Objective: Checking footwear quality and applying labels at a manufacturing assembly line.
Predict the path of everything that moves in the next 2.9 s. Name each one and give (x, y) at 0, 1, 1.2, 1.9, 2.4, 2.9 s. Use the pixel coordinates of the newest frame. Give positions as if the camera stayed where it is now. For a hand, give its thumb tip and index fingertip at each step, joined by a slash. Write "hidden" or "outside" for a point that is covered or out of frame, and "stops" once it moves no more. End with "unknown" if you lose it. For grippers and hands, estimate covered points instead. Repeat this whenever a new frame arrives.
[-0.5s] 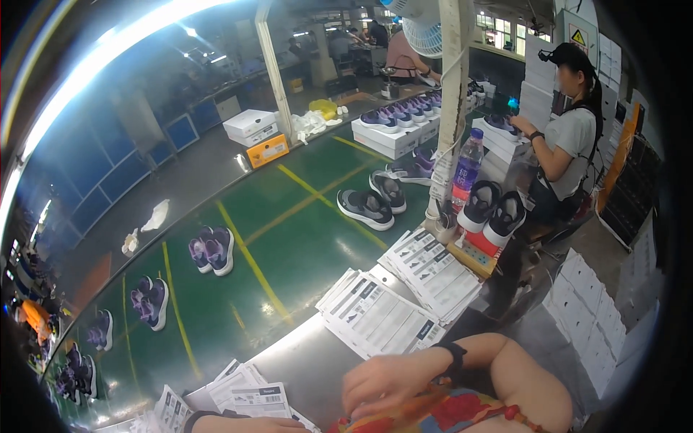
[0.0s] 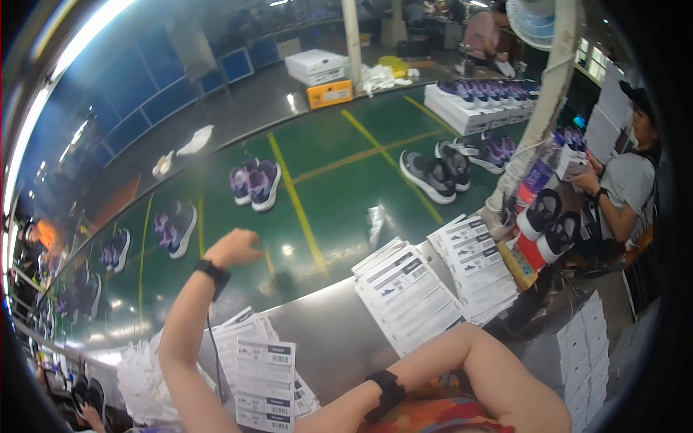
small white barcode label: (376, 224) (189, 308) (191, 308) (191, 301) (341, 168) (474, 150)
left hand: (261, 255)/(259, 241) (181, 301)/(169, 302) (193, 304)/(186, 311) (189, 307)/(180, 307) (319, 181)/(316, 169) (462, 149)/(462, 146)
right hand: outside (383, 335)/(376, 328) (383, 334)/(376, 327) (372, 342)/(369, 337) (368, 332)/(362, 329) (366, 312)/(355, 317)

